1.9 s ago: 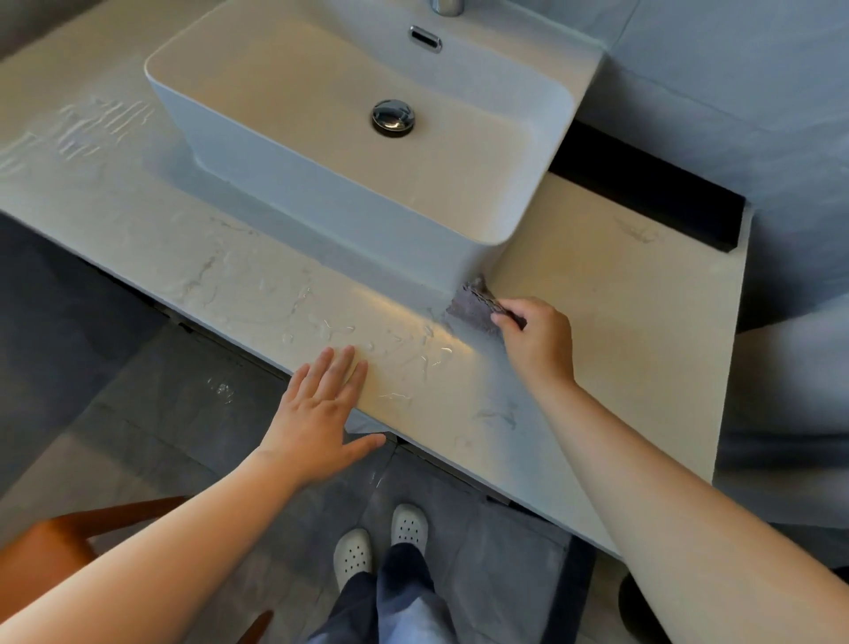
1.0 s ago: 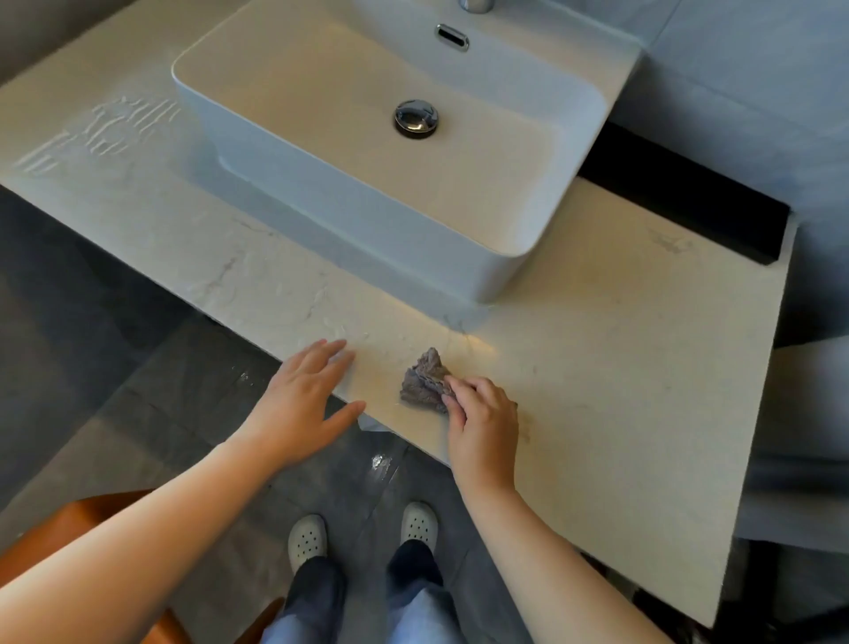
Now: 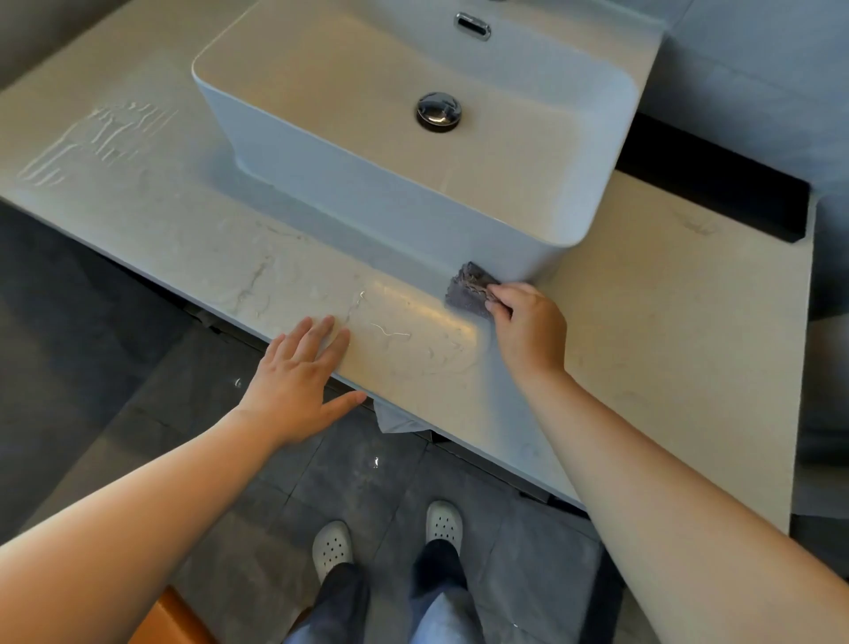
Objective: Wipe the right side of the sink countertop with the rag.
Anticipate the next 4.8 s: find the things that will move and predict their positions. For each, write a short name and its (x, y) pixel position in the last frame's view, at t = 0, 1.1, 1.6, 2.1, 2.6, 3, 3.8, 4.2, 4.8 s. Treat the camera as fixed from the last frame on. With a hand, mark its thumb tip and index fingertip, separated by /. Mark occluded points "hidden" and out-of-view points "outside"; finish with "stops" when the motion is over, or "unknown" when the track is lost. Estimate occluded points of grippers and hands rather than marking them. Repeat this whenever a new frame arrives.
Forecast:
small grey rag: (474, 291) (451, 325) (438, 279) (394, 328) (412, 284) (407, 262) (327, 375) (378, 255) (350, 241)
left hand: (365, 392)/(345, 323) (356, 399)/(346, 322) (359, 397)/(346, 322) (327, 378)/(323, 326) (287, 350)/(274, 290) (284, 350)/(274, 289) (282, 349)/(273, 286) stops
right hand: (494, 303)/(491, 287) (472, 339)/(471, 323) (447, 304)/(455, 282) (412, 352)/(413, 328) (428, 293)/(430, 272) (411, 281)/(420, 266) (346, 382)/(336, 364) (377, 271)/(391, 247) (362, 264)/(364, 246)

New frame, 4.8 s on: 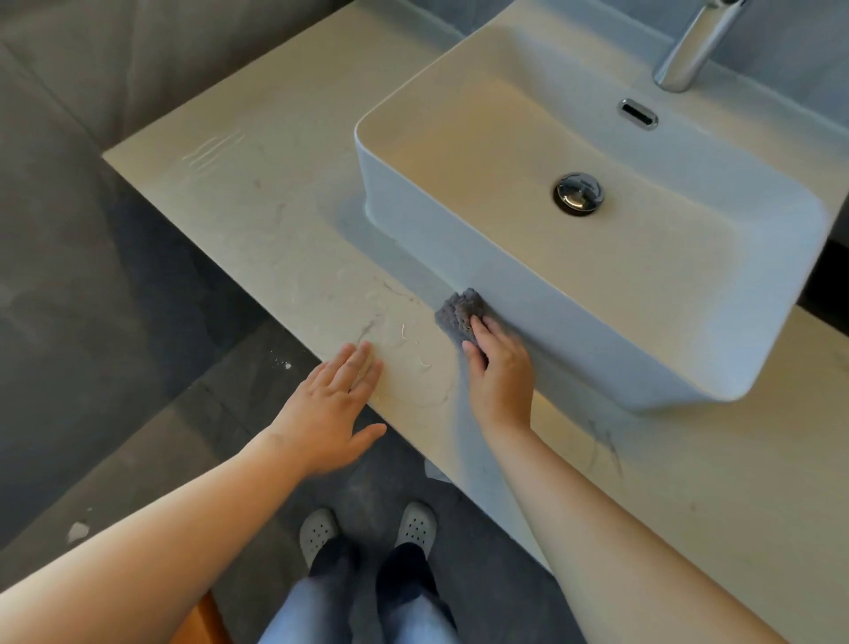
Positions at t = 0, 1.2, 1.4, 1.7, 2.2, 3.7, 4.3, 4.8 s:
small grey rag: (462, 316) (460, 298) (450, 296) (410, 307) (334, 380) (305, 351) (416, 273) (349, 274)
left hand: (384, 423)/(379, 350) (309, 359)/(311, 307) (310, 361)/(312, 307) (307, 361)/(312, 309) (289, 322)/(295, 274) (257, 308)/(259, 259) (256, 313)/(258, 260) (254, 305)/(257, 256)
right hand: (470, 344)/(474, 322) (475, 319)/(476, 292) (458, 319)/(465, 299) (423, 329)/(428, 308) (351, 396)/(349, 371) (322, 360)/(317, 335) (416, 290)/(428, 268) (357, 291)/(362, 276)

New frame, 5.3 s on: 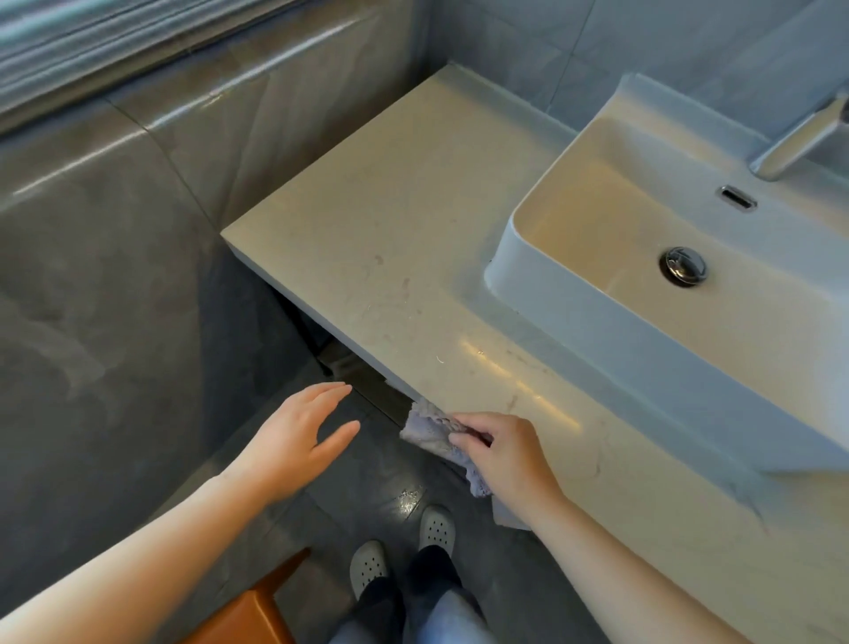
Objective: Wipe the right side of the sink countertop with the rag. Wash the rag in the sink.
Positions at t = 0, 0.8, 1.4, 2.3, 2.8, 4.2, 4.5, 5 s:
small grey rag: (439, 437) (732, 286) (819, 237) (761, 245) (845, 216) (796, 253) (836, 263) (770, 282)
left hand: (359, 422)/(352, 380) (710, 272)/(691, 262) (819, 233)/(765, 261) (764, 240)/(754, 215) (838, 217)/(804, 241) (795, 244)/(767, 255) (845, 250)/(810, 278) (763, 291)/(732, 279)
right hand: (455, 433)/(442, 412) (741, 250)/(739, 239) outside (759, 234)/(760, 255) outside outside/(828, 218) outside (788, 250)/(798, 299)

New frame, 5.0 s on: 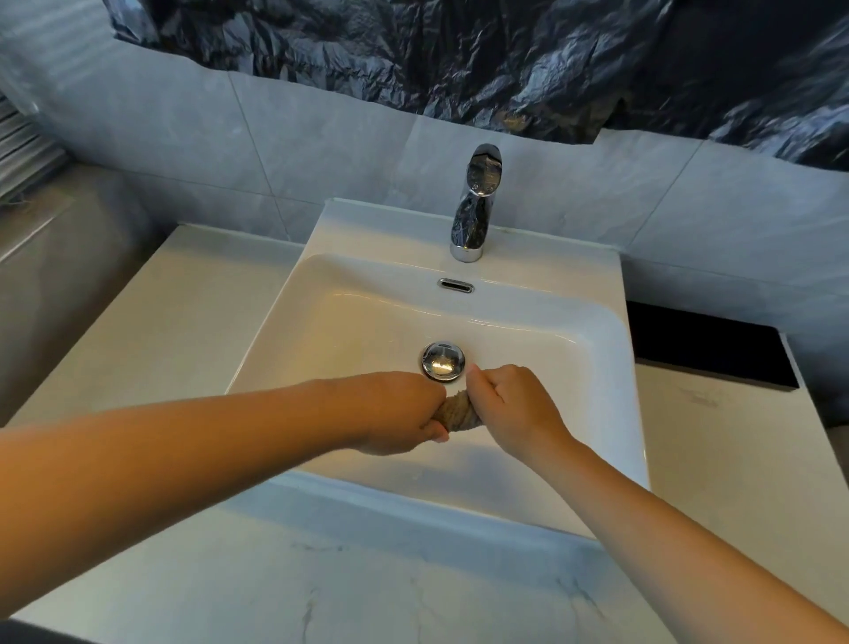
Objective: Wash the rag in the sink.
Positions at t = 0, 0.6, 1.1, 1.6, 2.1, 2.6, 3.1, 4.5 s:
small grey rag: (459, 410) (459, 392) (465, 419) (458, 414) (462, 403) (460, 413) (462, 415) (165, 466)
left hand: (450, 430)/(425, 422) (452, 402)/(441, 410) (463, 425)/(468, 458) (454, 429)/(433, 422) (452, 408)/(441, 389) (446, 417)/(436, 401) (449, 420)/(439, 403) (139, 474)/(167, 476)
right hand: (469, 365)/(489, 415) (475, 358)/(470, 367) (496, 368)/(472, 383) (472, 378)/(476, 427) (474, 397)/(468, 424) (469, 403)/(465, 428) (474, 409)/(464, 435) (186, 425)/(192, 405)

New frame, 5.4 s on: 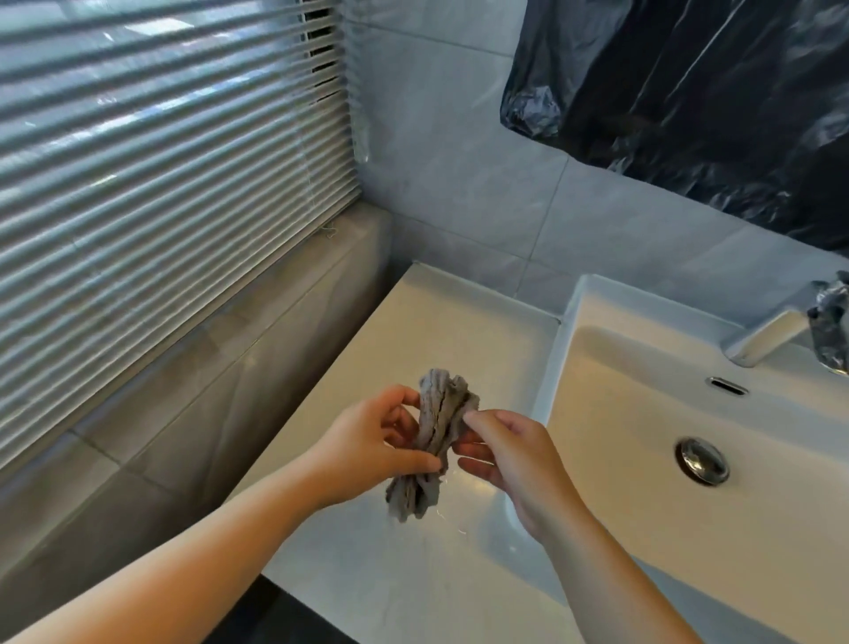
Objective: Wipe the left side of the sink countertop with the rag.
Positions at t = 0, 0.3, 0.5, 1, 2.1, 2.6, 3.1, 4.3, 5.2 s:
small grey rag: (432, 441) (444, 416) (448, 381) (423, 386) (416, 388) (447, 378) (476, 330) (408, 279) (450, 276)
left hand: (442, 455)/(433, 411) (439, 393)/(447, 402) (407, 349)/(423, 364) (391, 357)/(396, 312) (394, 371)/(391, 376) (421, 373)/(416, 379) (354, 342)/(348, 347) (358, 332)/(357, 351) (357, 333)/(355, 352)
right hand: (466, 409)/(455, 426) (470, 371)/(456, 402) (505, 367)/(492, 383) (459, 379)/(476, 353) (450, 375)/(439, 372) (475, 366)/(456, 367) (478, 299)/(485, 321) (401, 279)/(408, 284) (446, 275)/(451, 274)

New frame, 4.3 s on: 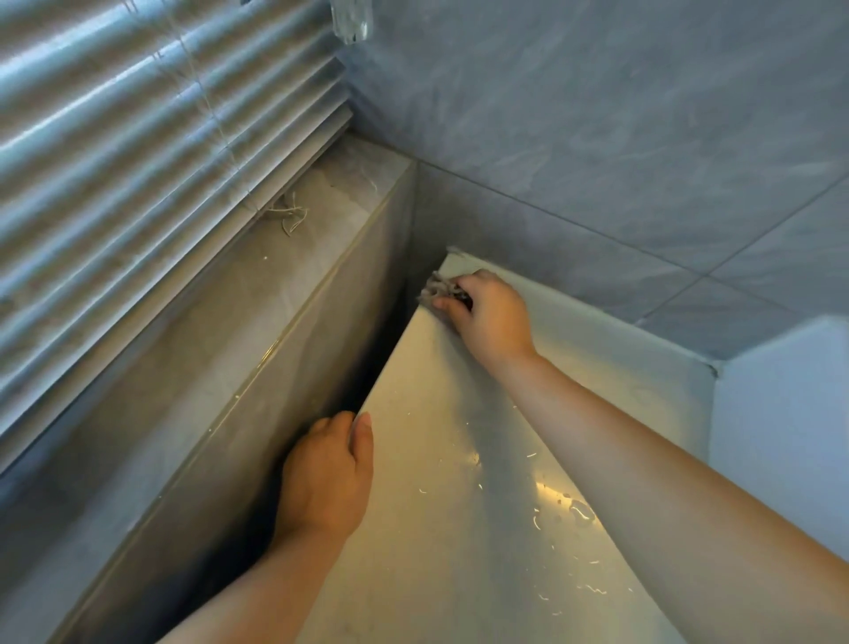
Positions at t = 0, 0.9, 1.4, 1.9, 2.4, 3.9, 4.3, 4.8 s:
small grey rag: (446, 292) (520, 284) (481, 382) (572, 302) (541, 398) (596, 447) (677, 347) (662, 352)
right hand: (435, 295)/(444, 299) (515, 284)/(521, 278) (477, 386)/(474, 377) (575, 311)/(574, 296) (546, 405)/(536, 394) (589, 452)/(598, 471) (678, 357)/(686, 358) (656, 357)/(672, 352)

